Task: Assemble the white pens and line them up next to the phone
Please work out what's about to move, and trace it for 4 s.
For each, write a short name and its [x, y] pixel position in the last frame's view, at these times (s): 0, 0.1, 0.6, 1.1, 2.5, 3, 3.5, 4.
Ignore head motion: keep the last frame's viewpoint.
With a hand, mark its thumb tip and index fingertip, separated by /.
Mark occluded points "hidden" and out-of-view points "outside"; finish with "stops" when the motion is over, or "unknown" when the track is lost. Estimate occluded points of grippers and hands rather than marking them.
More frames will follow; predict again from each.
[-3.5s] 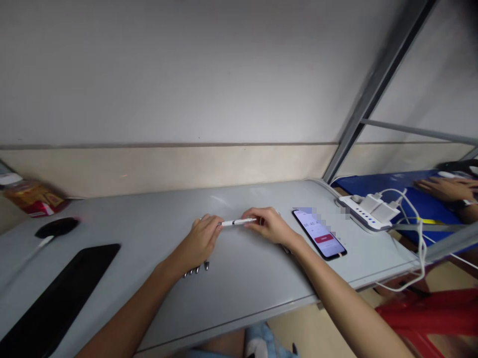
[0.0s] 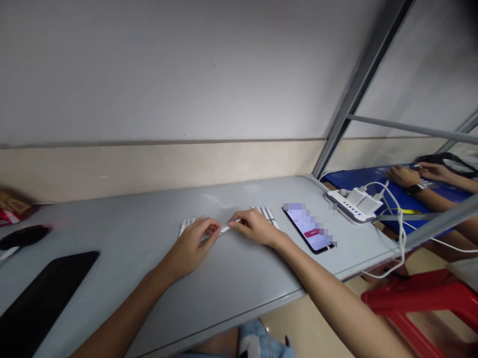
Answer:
white pen: [217, 234] [222, 225] [221, 223] [219, 220] [229, 214] [219, 223] [220, 219] [220, 216]
left hand: [218, 232]/[220, 231] [217, 231]/[219, 229] [201, 228]/[206, 237] [208, 224]/[209, 231] [207, 225]/[215, 221] [213, 228]/[217, 229] [211, 224]/[214, 223] [204, 217]/[206, 221]
right hand: [230, 225]/[229, 228] [233, 219]/[237, 228] [234, 216]/[241, 230] [235, 216]/[233, 221] [251, 211]/[243, 209] [236, 223]/[228, 219] [236, 215]/[243, 229] [237, 214]/[238, 222]

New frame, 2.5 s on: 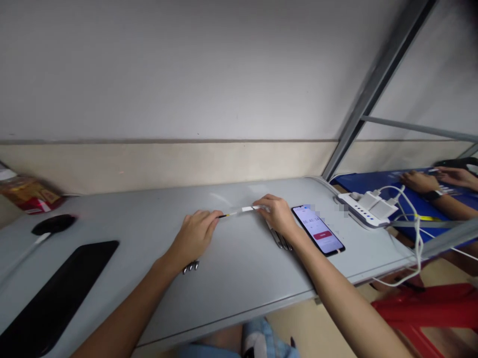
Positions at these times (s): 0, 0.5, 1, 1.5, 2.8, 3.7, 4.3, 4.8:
white pen: [239, 211] [230, 219] [231, 216] [230, 213] [272, 205] [270, 205] [266, 226] [265, 226]
left hand: [217, 221]/[224, 217] [223, 224]/[226, 225] [222, 220]/[224, 219] [215, 214]/[216, 217] [210, 220]/[210, 217] [212, 227]/[211, 221] stops
right hand: [260, 209]/[252, 207] [245, 220]/[238, 216] [246, 213]/[252, 227] [247, 212]/[247, 220] [272, 188]/[269, 183] [269, 189]/[265, 184] [257, 211]/[255, 208] [258, 211]/[258, 205]

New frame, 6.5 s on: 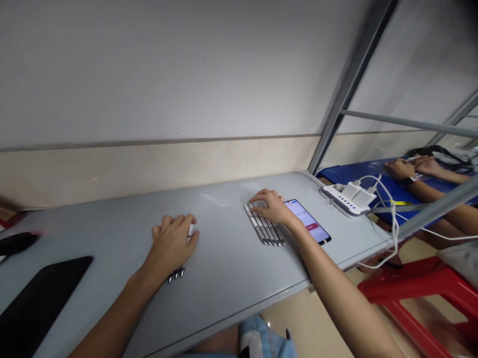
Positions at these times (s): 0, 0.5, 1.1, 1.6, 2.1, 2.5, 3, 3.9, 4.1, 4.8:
white pen: [187, 248] [196, 239] [216, 238] [220, 222] stops
left hand: [196, 231]/[195, 227] [198, 233]/[202, 227] [217, 237]/[217, 236] [206, 226]/[208, 232] [206, 225]/[206, 231] [208, 227]/[209, 227] [208, 225]/[210, 234] [209, 226]/[213, 226] [209, 229]/[210, 233] [209, 228]/[212, 231]
right hand: [252, 209]/[249, 204] [244, 216]/[242, 209] [223, 238]/[220, 233] [231, 214]/[236, 232] [231, 217]/[229, 219] [233, 221]/[230, 216] [237, 217]/[232, 218] [237, 217]/[230, 214] [231, 222]/[226, 220] [234, 221]/[234, 222]

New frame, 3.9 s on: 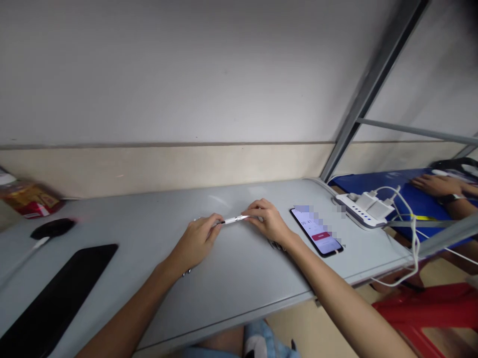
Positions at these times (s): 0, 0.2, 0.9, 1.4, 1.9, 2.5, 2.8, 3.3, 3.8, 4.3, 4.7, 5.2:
white pen: [231, 221] [229, 222] [231, 222] [230, 223] [231, 222] [235, 212] [268, 208] [266, 211] [265, 212] [257, 215] [259, 228] [259, 229]
white pen: [189, 267] [189, 267] [189, 267] [189, 267] [189, 267] [189, 267] [189, 267] [189, 267] [199, 245] stops
left hand: [221, 225]/[224, 226] [221, 227]/[222, 232] [221, 227]/[223, 230] [221, 228]/[224, 231] [219, 227]/[222, 232] [217, 224]/[221, 218] [201, 219]/[201, 215] [201, 226]/[199, 222] [204, 226]/[201, 223] [205, 226]/[203, 225] [205, 227]/[204, 226] [204, 229]/[203, 230]
right hand: [248, 218]/[241, 215] [242, 222]/[237, 220] [246, 222]/[245, 223] [245, 222]/[246, 223] [242, 225]/[240, 224] [249, 208]/[248, 213] [268, 192]/[265, 186] [265, 193]/[263, 187] [263, 194]/[263, 189] [253, 200]/[250, 195] [250, 213]/[249, 210] [253, 217]/[251, 209]

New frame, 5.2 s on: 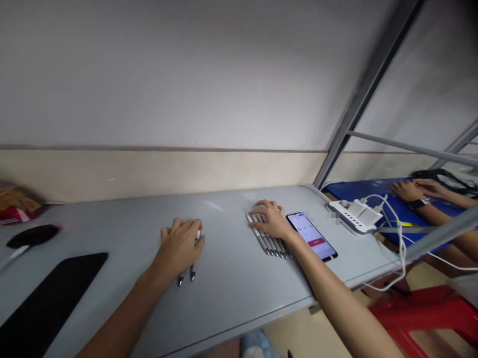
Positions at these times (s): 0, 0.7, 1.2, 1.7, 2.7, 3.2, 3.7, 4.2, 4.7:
white pen: [195, 255] [224, 235] [227, 231] [229, 227] [229, 228] [233, 221] [228, 230] stops
left hand: [201, 236]/[200, 238] [225, 238]/[227, 236] [210, 235]/[214, 242] [215, 231]/[216, 239] [217, 233]/[218, 238] [214, 231]/[219, 228] [219, 235]/[219, 240] stops
right hand: [251, 224]/[249, 216] [235, 234]/[232, 232] [240, 229]/[240, 239] [239, 231]/[238, 225] [245, 228]/[240, 227] [255, 219]/[248, 217] [240, 230]/[235, 228] [243, 228]/[244, 234] [244, 227]/[244, 235]

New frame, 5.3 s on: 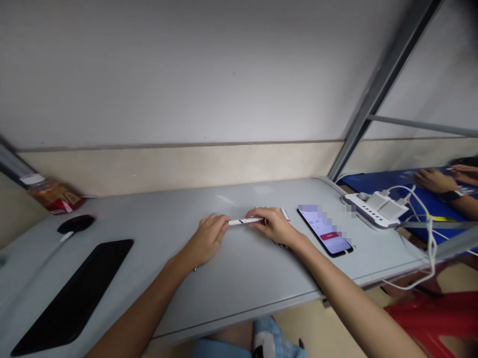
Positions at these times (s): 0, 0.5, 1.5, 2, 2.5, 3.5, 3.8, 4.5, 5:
white pen: [239, 222] [238, 223] [274, 210] [273, 208] [257, 222] [261, 222] [260, 219] [260, 219] hidden
white pen: hidden hidden [199, 244] [199, 244] [199, 244] [200, 243] [210, 231] [235, 225] [240, 215]
left hand: [229, 226]/[232, 229] [222, 224]/[226, 227] [205, 226]/[202, 222] [204, 227]/[203, 223] [205, 226]/[204, 223] [206, 227]/[206, 221] [216, 223]/[216, 220] [236, 229]/[236, 224] [228, 223]/[230, 222]
right hand: [251, 226]/[246, 220] [249, 218]/[254, 232] [275, 191]/[271, 188] [272, 193]/[267, 188] [252, 220]/[247, 211] [257, 224]/[256, 211] [252, 223]/[252, 208] [249, 215]/[256, 229] [255, 206]/[259, 226]

